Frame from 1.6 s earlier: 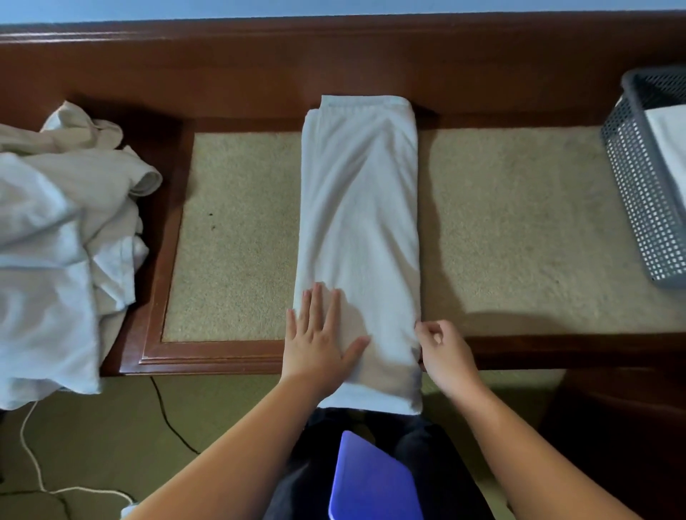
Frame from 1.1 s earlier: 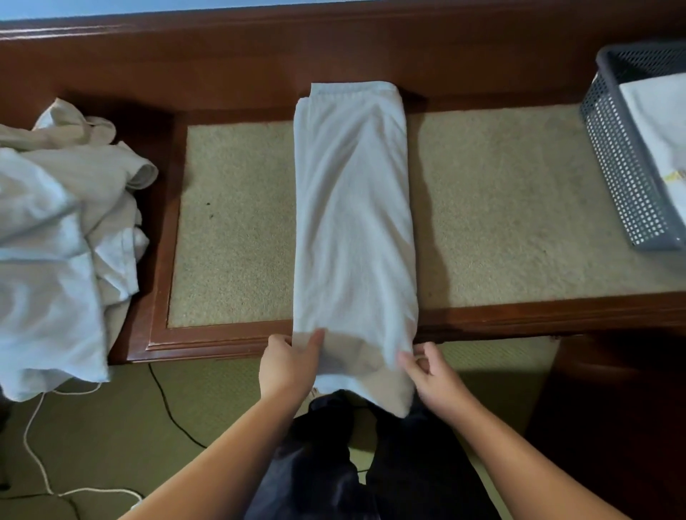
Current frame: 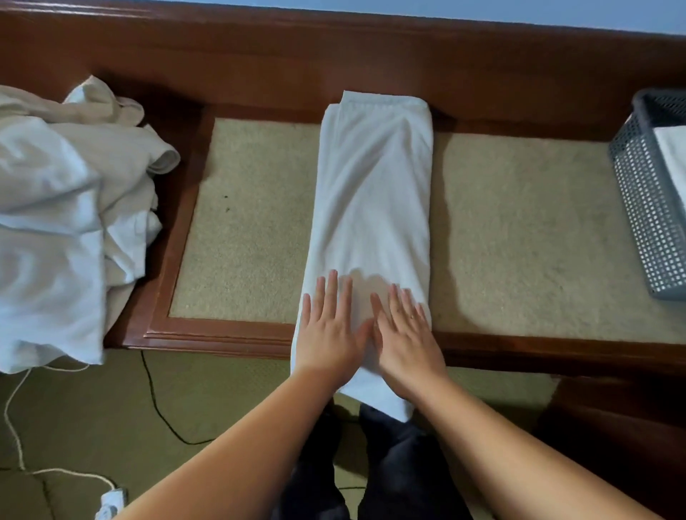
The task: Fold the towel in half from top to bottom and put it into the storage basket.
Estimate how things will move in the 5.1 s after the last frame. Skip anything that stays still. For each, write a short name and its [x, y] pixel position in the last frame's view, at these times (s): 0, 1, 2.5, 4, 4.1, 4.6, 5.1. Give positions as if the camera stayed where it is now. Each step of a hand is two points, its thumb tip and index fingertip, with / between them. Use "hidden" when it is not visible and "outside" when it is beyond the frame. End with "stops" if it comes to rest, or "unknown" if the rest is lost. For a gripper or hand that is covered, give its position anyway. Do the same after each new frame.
white hotel towel with gold lettering: [370, 247] [370, 247] [371, 271] [380, 147] [379, 155] [382, 118] [382, 118]
left hand: [370, 317]/[343, 277] [388, 333]/[339, 282] [327, 360]/[327, 360] [331, 91]/[330, 114] [330, 104]/[329, 124] [378, 130]/[378, 104] [373, 152]/[362, 128]
right hand: [380, 329]/[379, 293] [309, 166]/[330, 132] [420, 359]/[429, 353] [430, 99]/[428, 121] [424, 110]/[422, 129] [384, 127]/[385, 107] [378, 151]/[383, 120]

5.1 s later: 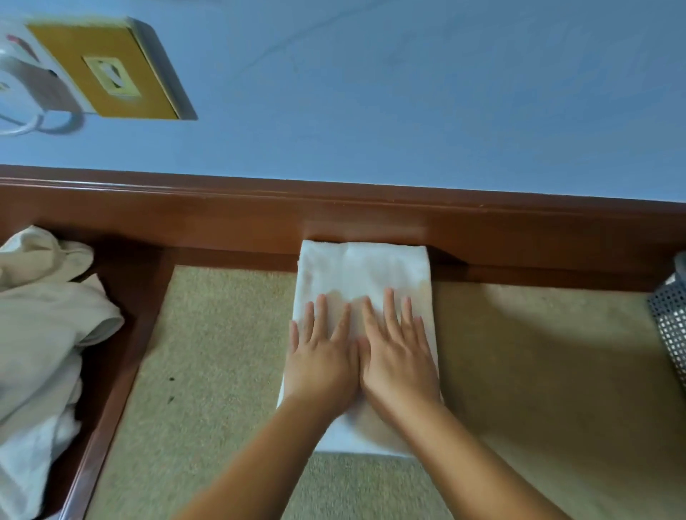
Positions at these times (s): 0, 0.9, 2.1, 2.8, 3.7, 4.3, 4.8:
white hotel towel with gold lettering: [362, 338] [363, 365] [388, 451] [392, 465] [505, 519] outside outside
left hand: [358, 337]/[345, 299] [294, 447]/[315, 399] [343, 393]/[311, 386] [341, 490]/[328, 500] [414, 430]/[400, 453] outside outside
right hand: [364, 334]/[371, 293] [428, 458]/[407, 407] [443, 388]/[452, 380] [449, 480]/[449, 501] [554, 426]/[539, 447] outside outside

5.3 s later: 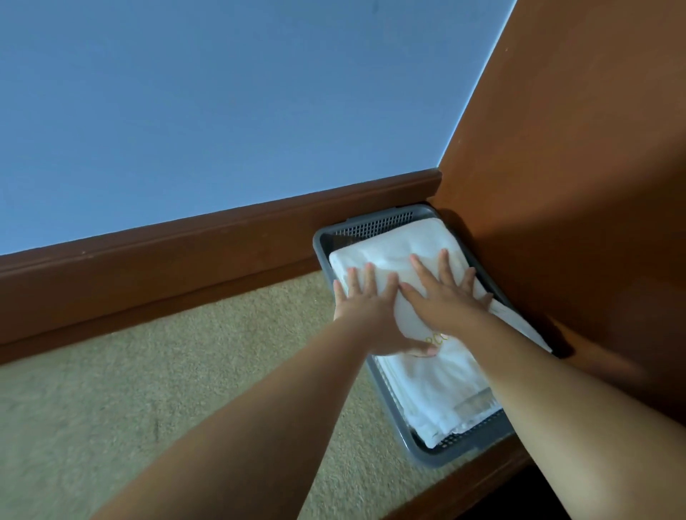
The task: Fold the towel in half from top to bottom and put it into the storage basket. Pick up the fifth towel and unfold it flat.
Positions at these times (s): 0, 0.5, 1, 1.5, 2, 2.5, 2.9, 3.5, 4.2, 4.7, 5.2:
left hand: [439, 349]/[393, 267] outside unknown
right hand: [399, 279]/[413, 254] outside unknown

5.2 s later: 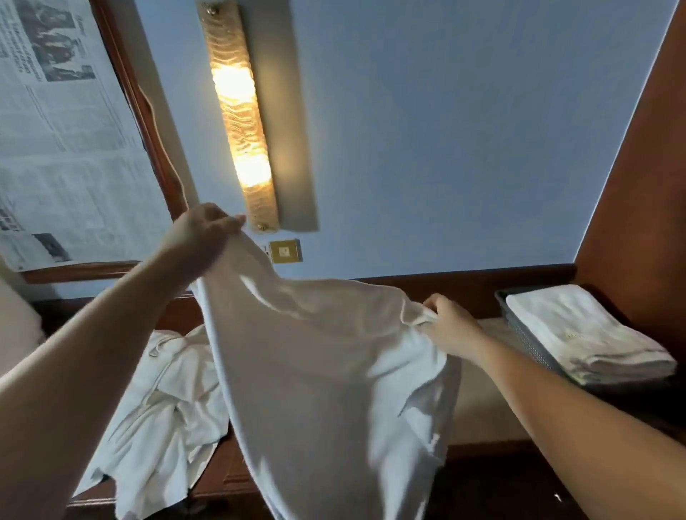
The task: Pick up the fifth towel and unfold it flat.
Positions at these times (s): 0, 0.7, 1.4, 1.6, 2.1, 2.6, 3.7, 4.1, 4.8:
loose white towel: [338, 391] [368, 371] [355, 334] [357, 334] [370, 341] [370, 364] [355, 360] [362, 353] [365, 369]
left hand: [252, 229]/[241, 239] [333, 266]/[318, 260] [338, 194]/[326, 156] [364, 236]/[345, 233] [357, 234]/[361, 242] [374, 239]/[373, 244] [356, 213]/[359, 216] [340, 227]/[324, 249] [315, 269]/[305, 283]
right hand: [414, 322]/[420, 321] [409, 254]/[407, 260] [332, 224]/[334, 227] [351, 190]/[348, 192] [358, 199]/[361, 209] [389, 240]/[367, 234] [383, 240]/[364, 245] [383, 196]/[401, 206] [390, 268]/[386, 219]

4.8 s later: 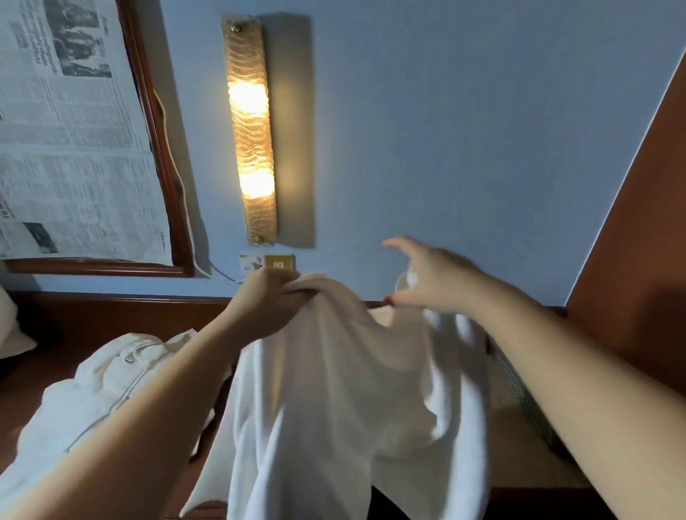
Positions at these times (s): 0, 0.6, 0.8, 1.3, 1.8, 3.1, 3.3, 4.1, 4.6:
loose white towel: [348, 402] [360, 351] [357, 362] [357, 363] [363, 356] [364, 428] [358, 434] [376, 436] [381, 443]
left hand: [308, 291]/[296, 304] [255, 267]/[267, 263] [266, 245]/[283, 235] [296, 257]/[288, 261] [274, 244]/[270, 249] [367, 312]/[370, 295] [379, 318]/[372, 290] [392, 307]/[385, 306] [409, 327]/[411, 319]
right hand: [384, 299]/[385, 248] [421, 210]/[448, 220] [397, 254]/[416, 245] [419, 213]/[441, 224] [444, 229]/[456, 239] [401, 312]/[398, 301] [391, 318]/[384, 307] [399, 321]/[388, 306] [408, 311]/[402, 308]

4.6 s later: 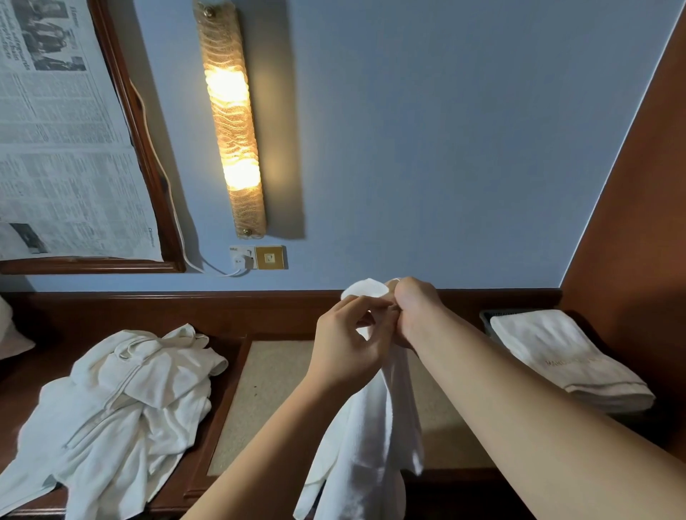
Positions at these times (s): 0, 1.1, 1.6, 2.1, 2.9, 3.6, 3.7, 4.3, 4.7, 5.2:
loose white towel: [364, 429] [361, 411] [348, 392] [347, 404] [343, 482] [375, 467] [374, 465] [361, 472] [367, 445] [394, 418]
left hand: [389, 313]/[392, 305] [345, 284]/[346, 279] [349, 262]/[346, 257] [342, 292]/[327, 290] [368, 379]/[354, 380] [361, 385]/[351, 393] [357, 380]/[345, 384] [352, 384]/[346, 389] [329, 376]/[325, 385] [368, 380]/[356, 401]
right hand: [392, 298]/[386, 295] [411, 339]/[404, 331] [338, 269]/[352, 279] [355, 284]/[349, 278] [376, 359]/[369, 355] [431, 367]/[403, 381] [430, 369]/[395, 374] [425, 408]/[415, 409] [376, 333]/[362, 338] [410, 296]/[392, 304]

